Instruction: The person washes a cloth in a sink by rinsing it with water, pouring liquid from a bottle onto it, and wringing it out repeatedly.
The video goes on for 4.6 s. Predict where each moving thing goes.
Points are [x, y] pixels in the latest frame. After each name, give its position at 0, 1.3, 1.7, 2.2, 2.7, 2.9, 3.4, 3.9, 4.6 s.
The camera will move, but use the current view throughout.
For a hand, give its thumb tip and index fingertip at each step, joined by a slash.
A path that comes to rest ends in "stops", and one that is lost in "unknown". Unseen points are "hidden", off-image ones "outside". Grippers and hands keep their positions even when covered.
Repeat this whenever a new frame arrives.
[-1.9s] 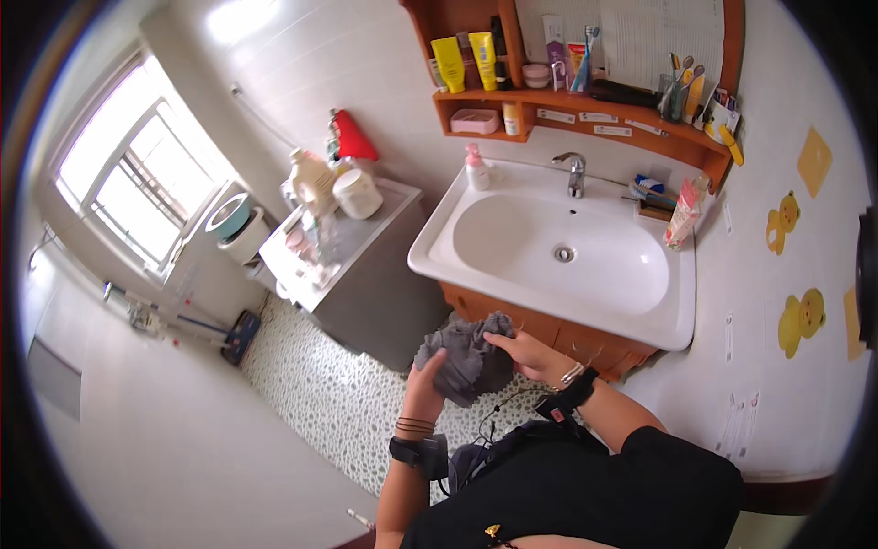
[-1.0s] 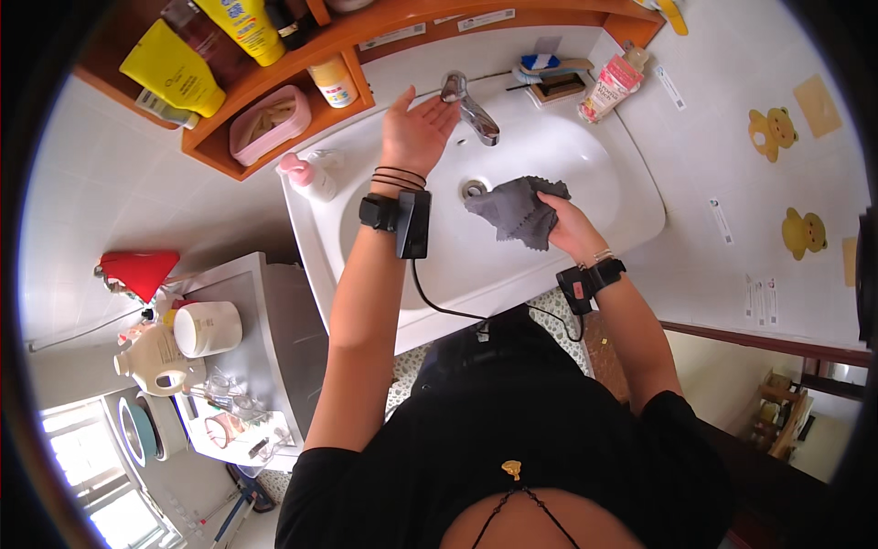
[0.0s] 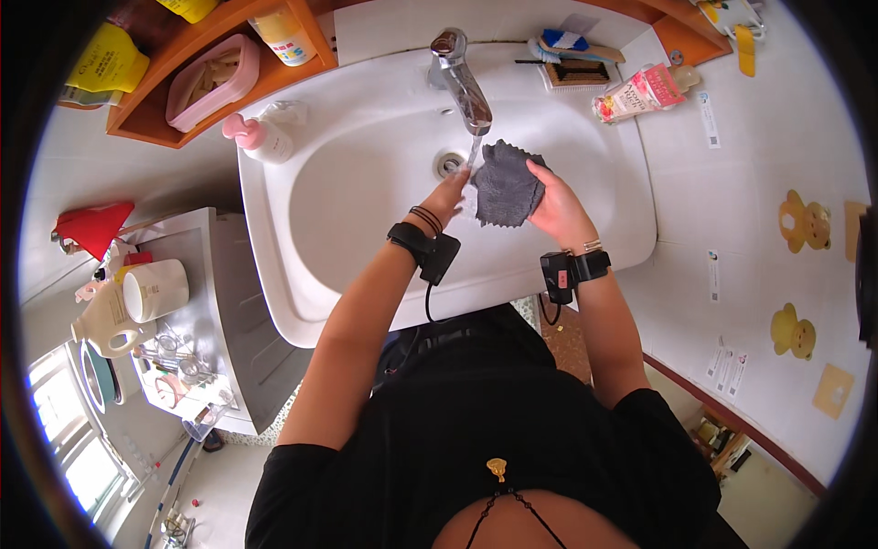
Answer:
gray cloth: [508, 184] [471, 194] [495, 175] [474, 185] [488, 185] [461, 191] [456, 161] [449, 174] [471, 181]
left hand: [469, 165]/[463, 168] [449, 156]/[441, 161] [499, 160]/[481, 171] [461, 155]/[454, 151] [486, 159]/[477, 166] [423, 144]/[419, 164] [464, 154]/[457, 136] [455, 166]/[446, 137] [453, 185]/[455, 171]
right hand: [533, 159]/[510, 154] [501, 171]/[477, 168] [482, 159]/[465, 158] [505, 164]/[475, 166] [489, 172]/[474, 170] [505, 183]/[490, 180] [470, 177]/[472, 153] [460, 189]/[456, 170] [475, 158]/[464, 165]

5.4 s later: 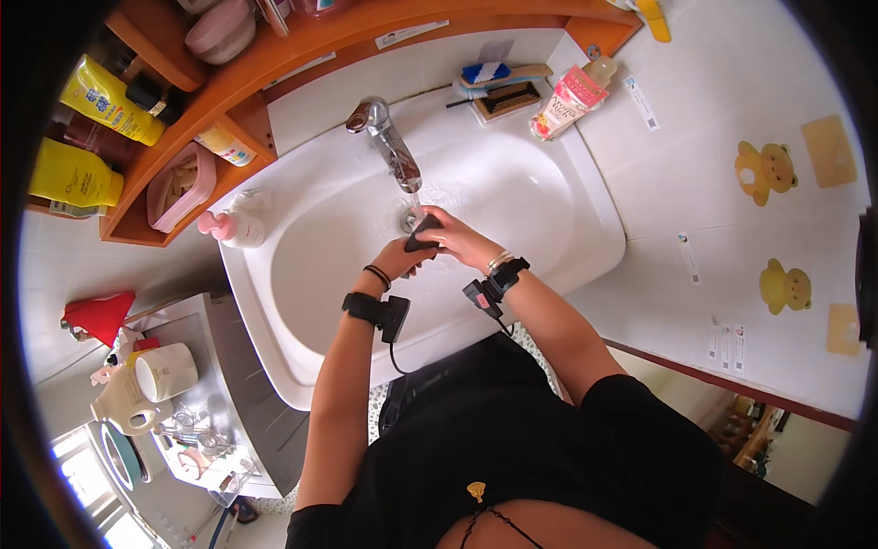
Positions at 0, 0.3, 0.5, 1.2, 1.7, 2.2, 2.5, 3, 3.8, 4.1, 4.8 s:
gray cloth: [424, 232] [420, 229] [427, 227] [433, 237] [443, 228] [448, 269] [436, 268] [424, 255] stops
pink floral detergent bottle: [569, 102] [569, 102] [569, 102] [569, 102] [569, 102] [571, 106] [580, 122] [497, 220] [307, 330] [355, 315] [395, 317]
translucent bottle cap: [602, 69] [602, 69] [602, 69] [602, 69] [602, 69] [608, 70] [637, 84] [529, 166] [300, 283] [367, 276] [416, 287]
left hand: [434, 255]/[421, 260] [414, 231]/[404, 210] [413, 229]/[397, 206] [426, 243]/[428, 234] [412, 219]/[427, 214] [445, 261]/[436, 248] [436, 270]/[409, 253] [508, 268]/[480, 212] [331, 356]/[292, 333] [351, 347]/[325, 313] [387, 356]/[392, 302]
right hand: [422, 228]/[418, 222] [430, 243]/[433, 232] [445, 216]/[434, 222] [440, 220]/[433, 216] [499, 196]/[522, 178] [594, 70]/[603, 68] [635, 87]/[628, 74] [545, 172]/[510, 140] [411, 254]/[415, 248] [354, 274]/[385, 267] [435, 303]/[427, 287]

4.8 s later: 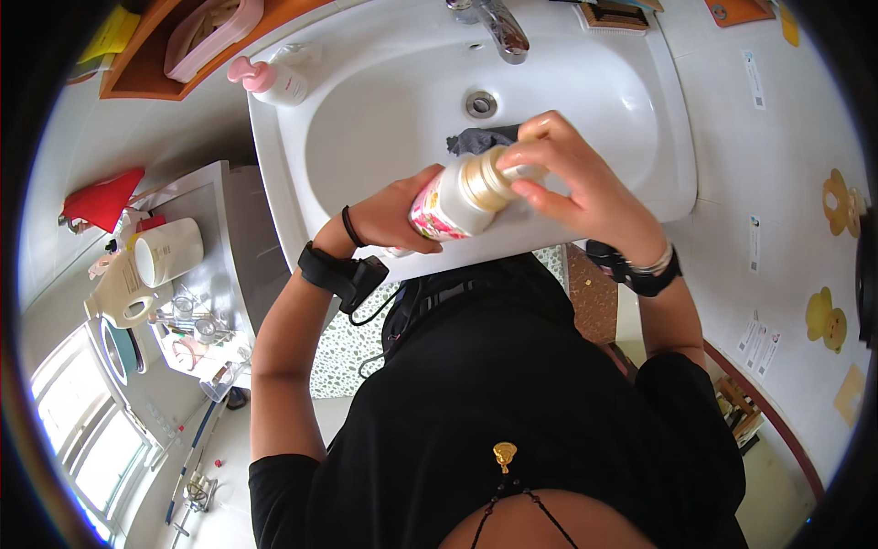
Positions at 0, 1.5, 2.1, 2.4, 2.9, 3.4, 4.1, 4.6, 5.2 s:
pink floral detergent bottle: [454, 202] [420, 152] [407, 167] [398, 175] [392, 176] [413, 172] [448, 166] [465, 155] [452, 158]
translucent bottle cap: [523, 163] [606, 158] [590, 137] [587, 138] [584, 139] [581, 142] [541, 147] [561, 126] [532, 122]
left hand: [438, 245]/[457, 182] [399, 183]/[401, 138] [403, 199]/[388, 151] [377, 204]/[375, 158] [372, 204]/[371, 159] unknown
right hand: [527, 191]/[522, 170] [625, 177]/[628, 159] [610, 154]/[613, 132] [606, 155]/[610, 132] [605, 155]/[607, 132] [600, 157]/[603, 135] [556, 164]/[548, 134] [573, 126]/[563, 83] [531, 126]/[530, 109]

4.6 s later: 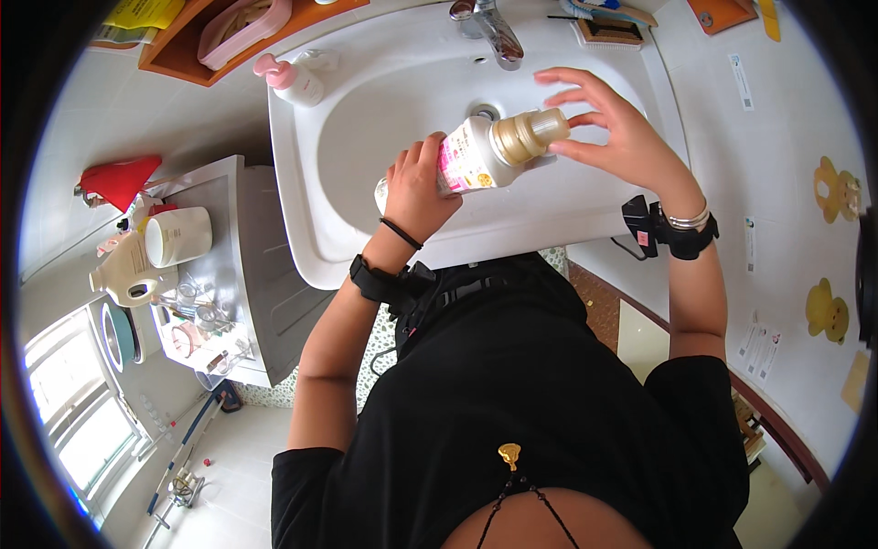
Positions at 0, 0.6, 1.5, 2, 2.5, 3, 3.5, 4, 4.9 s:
gray cloth: [506, 149] [506, 149] [506, 149] [506, 149] [506, 149] [506, 149] [506, 149] [506, 149] [489, 162]
pink floral detergent bottle: [465, 159] [453, 162] [472, 137] [448, 144] [443, 142] [383, 147] [406, 143] [580, 125] [676, 52]
translucent bottle cap: [550, 126] [533, 118] [507, 81] [483, 84] [478, 77] [382, 72] [408, 75] [616, 75] [715, 34]
left hand: [451, 189]/[446, 140] [441, 192]/[430, 145] [474, 175]/[458, 138] [455, 181]/[438, 145] [451, 179]/[425, 143] [413, 174]/[380, 141] [435, 182]/[403, 139] [574, 165]/[557, 101] [472, 170]/[442, 161]
right hand: [558, 120]/[547, 82] [522, 125]/[522, 110] [562, 32]/[543, 34] [498, 145]/[489, 130] [493, 163]/[480, 148] [519, 12]/outside [488, 81]/[493, 36] [565, 150]/[586, 107] [650, 49]/[689, 61]

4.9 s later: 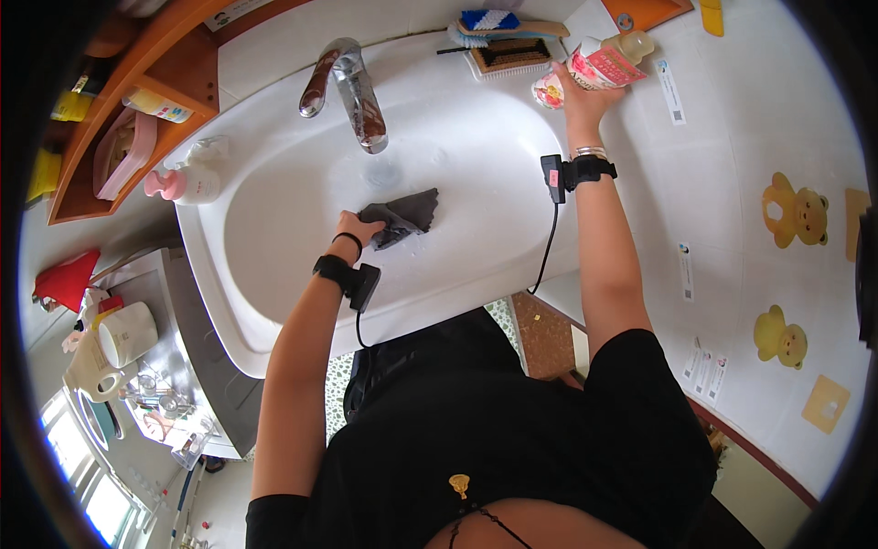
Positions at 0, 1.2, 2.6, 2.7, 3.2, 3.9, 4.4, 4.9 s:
gray cloth: [401, 217] [407, 176] [397, 211] [385, 209] [380, 214] [402, 195] [390, 184] [380, 183]
left hand: [386, 227]/[357, 219] [433, 170]/[417, 179] [402, 166]/[392, 183] [378, 167]/[371, 184] [368, 204]/[359, 204] [371, 197]/[361, 198] [361, 190]/[346, 181] [386, 213]/[382, 176]
right hand: [562, 70]/[610, 74] [409, 172]/[393, 178] [406, 180]/[393, 187] [403, 187]/[393, 195] [417, 207]/[422, 198] [443, 165]/[442, 176] [429, 181]/[436, 168] [405, 205]/[399, 171]

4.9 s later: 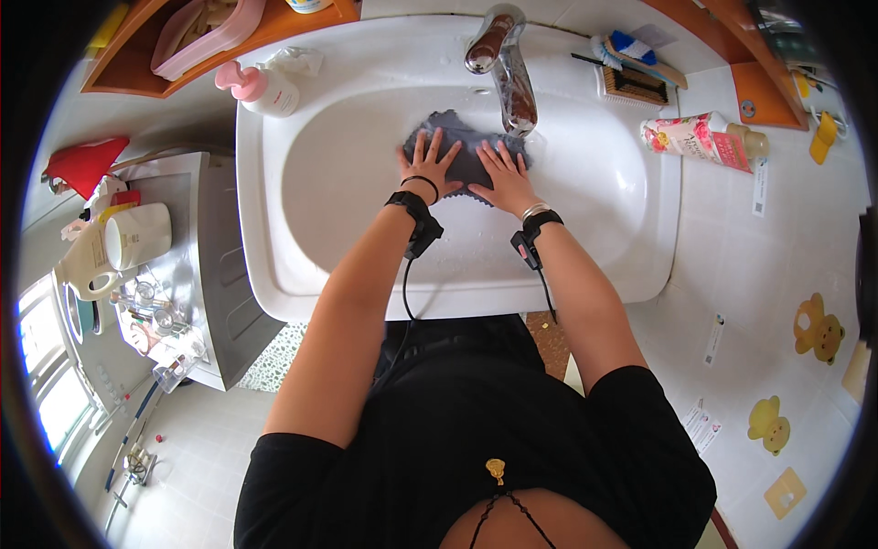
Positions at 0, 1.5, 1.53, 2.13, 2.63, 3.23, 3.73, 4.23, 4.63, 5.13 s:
gray cloth: [465, 155] [467, 152] [465, 154] [489, 156] [471, 160] [485, 161] [469, 179] [460, 141] [509, 157] [481, 185]
left hand: [454, 185]/[462, 146] [441, 151]/[421, 147] [443, 156]/[425, 148] [536, 168]/[514, 177] [432, 115]/[427, 135] [488, 181]/[476, 149] [465, 181]/[439, 156] [431, 149]/[411, 128] [518, 166]/[506, 153] [475, 165]/[470, 158]
right hand: [476, 184]/[481, 148] [499, 152]/[506, 149] [494, 152]/[502, 147] [516, 150]/[494, 148] [509, 161]/[504, 169] [499, 177]/[520, 159] [485, 178]/[491, 170] [492, 141]/[514, 117] [523, 132]/[502, 141] [492, 174]/[479, 176]

